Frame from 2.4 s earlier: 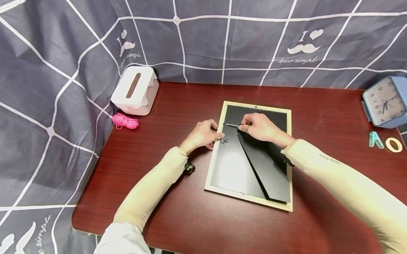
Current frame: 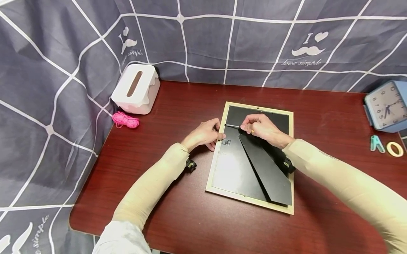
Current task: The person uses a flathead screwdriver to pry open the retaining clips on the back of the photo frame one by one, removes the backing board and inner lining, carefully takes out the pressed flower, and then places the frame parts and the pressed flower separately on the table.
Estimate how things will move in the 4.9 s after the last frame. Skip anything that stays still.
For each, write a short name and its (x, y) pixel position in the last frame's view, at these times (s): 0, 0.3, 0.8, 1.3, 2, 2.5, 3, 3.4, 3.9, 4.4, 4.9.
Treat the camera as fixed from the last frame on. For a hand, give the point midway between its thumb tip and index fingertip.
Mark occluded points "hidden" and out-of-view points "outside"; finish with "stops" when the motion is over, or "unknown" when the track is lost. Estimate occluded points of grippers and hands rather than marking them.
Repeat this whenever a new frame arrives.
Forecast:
yellow-handled flathead screwdriver: (248, 128) (248, 128) (247, 128) (247, 128) (247, 128) (247, 128) (246, 127) (247, 129) (252, 129) (262, 140) (267, 143)
left hand: (224, 135) (224, 135) (224, 136) (224, 135) (224, 136) (225, 135) (224, 136) (225, 135) (225, 122) (242, 108) (226, 114)
right hand: (244, 129) (244, 128) (245, 129) (245, 130) (245, 129) (245, 129) (244, 129) (243, 129) (250, 131) (260, 142) (264, 145)

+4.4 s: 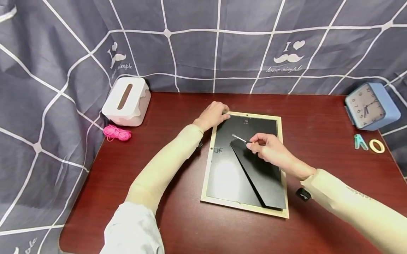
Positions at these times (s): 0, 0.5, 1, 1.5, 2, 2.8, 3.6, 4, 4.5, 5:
yellow-handled flathead screwdriver: (252, 145) (257, 147) (257, 149) (244, 148) (232, 148) (227, 144) (227, 143) (227, 143) (226, 143) (212, 147)
light wooden photo frame: (247, 161) (246, 163) (250, 165) (256, 164) (254, 155) stops
black backing board with stand: (247, 161) (246, 163) (250, 165) (256, 164) (254, 155) stops
left hand: (231, 114) (216, 121) (204, 139) (205, 161) (207, 154) (210, 148) stops
right hand: (250, 146) (254, 149) (254, 152) (241, 151) (230, 148) (225, 144) (226, 143) (226, 143) (224, 143) (210, 147)

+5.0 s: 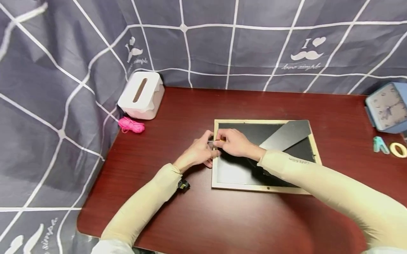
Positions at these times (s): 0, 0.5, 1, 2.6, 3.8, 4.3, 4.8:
yellow-handled flathead screwdriver: (223, 143) (236, 141) (235, 140) (326, 157) hidden outside outside
light wooden photo frame: (265, 155) (265, 155) (265, 155) (265, 155) (268, 156) (262, 161) (250, 165)
black backing board with stand: (265, 155) (265, 155) (265, 155) (265, 155) (268, 156) (262, 161) (251, 165)
left hand: (222, 146) (221, 144) (221, 145) (230, 120) (244, 124) (234, 129) (216, 145)
right hand: (221, 143) (236, 141) (235, 141) (307, 156) unknown

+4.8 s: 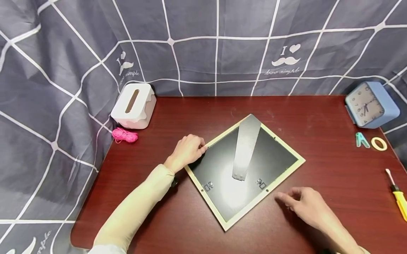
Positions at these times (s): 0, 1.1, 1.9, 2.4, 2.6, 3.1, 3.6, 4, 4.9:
light wooden photo frame: (240, 167) (231, 167) (228, 162) stops
black backing board with stand: (240, 167) (231, 167) (227, 163) (227, 162) (227, 162) (229, 161) stops
left hand: (207, 149) (197, 171) stops
right hand: (284, 198) (266, 171) (245, 162) (238, 170) (239, 170) (242, 169) (269, 192) (267, 198) (261, 194)

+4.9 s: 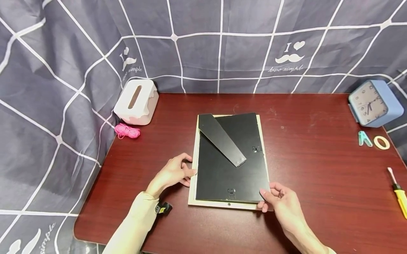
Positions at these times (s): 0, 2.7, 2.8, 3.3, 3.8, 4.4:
black backing board with stand: (230, 156) (319, 128) stops
right hand: (262, 192) (364, 165) (366, 166) (367, 166) (357, 154) (266, 150)

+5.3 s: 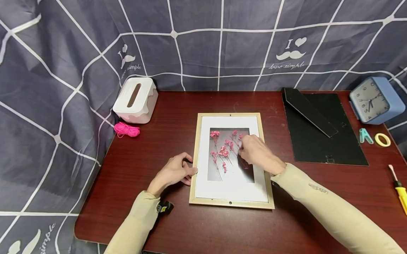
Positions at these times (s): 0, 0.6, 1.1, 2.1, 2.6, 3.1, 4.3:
large branching pink pressed flower sprig: (236, 145) (245, 144) (271, 147) hidden hidden (368, 188) (368, 188)
right hand: (246, 152) (251, 152) (276, 156) unknown

